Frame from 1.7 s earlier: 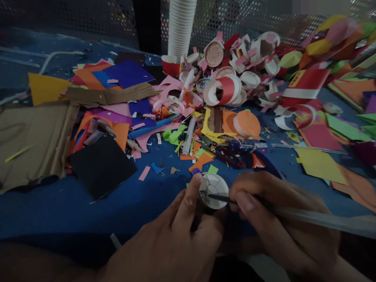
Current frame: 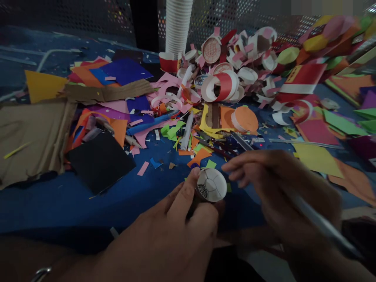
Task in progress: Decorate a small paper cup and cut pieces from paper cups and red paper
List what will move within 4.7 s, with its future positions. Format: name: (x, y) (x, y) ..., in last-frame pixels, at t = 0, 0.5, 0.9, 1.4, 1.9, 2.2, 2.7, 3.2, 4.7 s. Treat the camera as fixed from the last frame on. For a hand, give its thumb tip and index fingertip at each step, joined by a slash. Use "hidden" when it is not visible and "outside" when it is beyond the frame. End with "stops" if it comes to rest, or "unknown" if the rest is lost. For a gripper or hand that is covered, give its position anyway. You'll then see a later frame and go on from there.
small decorated paper cup: (211, 186) (218, 184) (215, 187) (215, 191) (214, 192) (214, 192) (214, 194) (214, 192) (214, 189)
clear pen with black cap: (300, 202) (308, 220) (350, 243) (328, 228) (312, 212) (314, 202) (277, 164) (308, 187) (343, 209)
left hand: (212, 231)/(220, 205) (211, 228)/(217, 213) (213, 203)/(215, 167) (213, 205)/(218, 161) (212, 207)/(219, 163) (212, 207)/(219, 167) (211, 201)/(221, 161) (212, 208)/(222, 160) (211, 205)/(220, 170)
right hand: (244, 165)/(233, 164) (255, 184)/(238, 169) (264, 192)/(252, 190) (241, 193)/(232, 199) (239, 186)/(237, 197) (240, 194)/(263, 219) (211, 173)/(215, 196) (233, 183)/(250, 209) (261, 182)/(250, 200)

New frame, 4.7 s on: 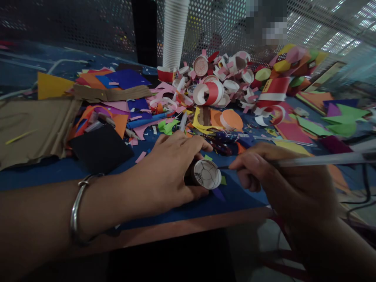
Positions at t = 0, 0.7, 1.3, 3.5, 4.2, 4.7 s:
small decorated paper cup: (206, 174) (205, 176) (203, 163) (192, 119) (212, 167) (213, 171)
clear pen with black cap: (300, 162) (261, 151) (299, 122) hidden (275, 154) (293, 132)
dark blue glue gun: (226, 137) (226, 137) (226, 137) (226, 137) (240, 143) (258, 122)
left hand: (204, 189)/(211, 156) (204, 189)/(211, 156) (196, 173)/(210, 123) (190, 119)/(191, 118) (223, 167)/(213, 168) (226, 170)/(207, 172)
right hand: (242, 155)/(235, 174) (213, 168)/(238, 197) (248, 111)/(235, 122) unknown

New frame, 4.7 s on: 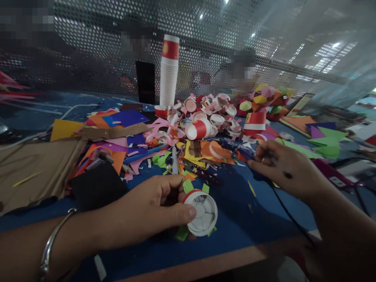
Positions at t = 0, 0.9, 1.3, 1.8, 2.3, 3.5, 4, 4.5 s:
small decorated paper cup: (200, 212) (190, 177) (191, 183) (191, 183) (193, 185) stops
clear pen with black cap: (276, 164) (259, 160) (249, 172) (244, 172) (247, 172) (251, 174) stops
dark blue glue gun: (246, 153) (221, 144) stops
left hand: (210, 213)/(196, 212) (195, 178)/(184, 176) (194, 186)/(182, 176) (195, 186)/(184, 176) (197, 187)/(186, 179) (200, 188)/(185, 176) (199, 190)/(187, 178) (196, 191)/(187, 179)
right hand: (249, 163)/(259, 162) (223, 152)/(210, 157) (210, 169)/(208, 174) (208, 168)/(205, 174) (209, 168)/(207, 174) (212, 171)/(211, 179) (212, 172)/(210, 179) (212, 174)/(210, 181)

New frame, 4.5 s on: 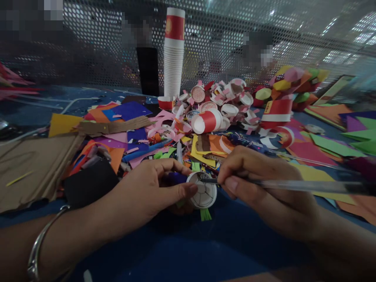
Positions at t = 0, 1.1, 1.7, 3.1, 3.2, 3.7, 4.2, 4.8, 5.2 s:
small decorated paper cup: (201, 190) (202, 189) (203, 192) (202, 189) (202, 189) (202, 189) (202, 189) (202, 187) (200, 178)
clear pen with black cap: (288, 185) (288, 176) (287, 186) (291, 186) (292, 184) (292, 184) (293, 182) (298, 185) (298, 183)
left hand: (204, 197)/(193, 181) (209, 185)/(194, 179) (205, 198)/(195, 182) (208, 192)/(192, 180) (207, 193)/(192, 180) (207, 194)/(191, 180) (211, 187)/(193, 178) (207, 187)/(193, 179) (201, 176)/(190, 175)
right hand: (225, 178)/(222, 187) (229, 172)/(226, 182) (229, 175)/(225, 184) (229, 179)/(227, 187) (229, 178)/(226, 187) (229, 177)/(226, 187) (231, 172)/(227, 181) stops

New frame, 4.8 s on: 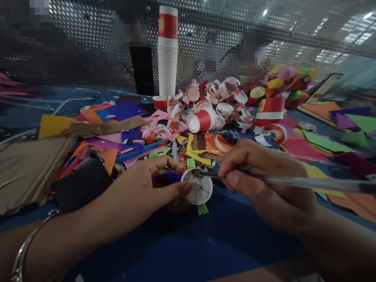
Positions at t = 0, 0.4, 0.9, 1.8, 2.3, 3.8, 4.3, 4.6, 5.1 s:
small decorated paper cup: (197, 186) (194, 177) (194, 177) (195, 176) (196, 175) (198, 178) (199, 179) stops
clear pen with black cap: (288, 181) (288, 179) (282, 183) (287, 187) (287, 188) (287, 193) (290, 193) (293, 189) (289, 190)
left hand: (201, 186)/(188, 179) (195, 176)/(184, 175) (197, 176)/(184, 174) (200, 187)/(187, 175) (199, 187)/(187, 173) (201, 196)/(189, 178) (205, 196)/(189, 178) (203, 196)/(189, 178) (203, 204)/(190, 181)
right hand: (227, 171)/(223, 179) (227, 170)/(223, 179) (221, 179)/(219, 187) (222, 183)/(218, 189) (222, 183)/(218, 188) (220, 185)/(215, 191) (223, 184)/(218, 191) (222, 179)/(220, 185) (221, 181)/(218, 187)

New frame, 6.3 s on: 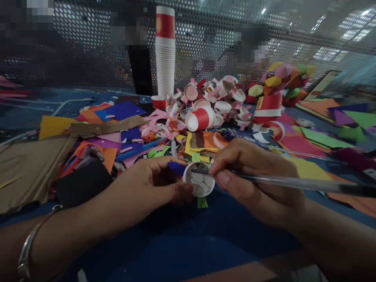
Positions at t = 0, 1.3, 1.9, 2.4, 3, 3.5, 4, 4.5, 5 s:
small decorated paper cup: (199, 179) (189, 163) (191, 166) (192, 166) (191, 160) (193, 163) (193, 165) (194, 167) (196, 171)
clear pen with black cap: (285, 181) (284, 180) (283, 179) (280, 182) (278, 186) (281, 185) (281, 182) (283, 188) (284, 187)
left hand: (201, 190)/(194, 183) (196, 174)/(188, 173) (197, 177)/(189, 176) (196, 179)/(189, 173) (195, 169)/(191, 165) (197, 178)/(194, 166) (201, 181)/(193, 169) (200, 185)/(194, 172) (204, 192)/(197, 180)
right hand: (216, 172)/(213, 177) (221, 173)/(216, 177) (220, 171)/(216, 175) (217, 174)/(213, 179) (215, 179)/(211, 184) (216, 177)/(211, 183) (216, 175)/(212, 181) (216, 177)/(212, 184) (214, 179)/(212, 185)

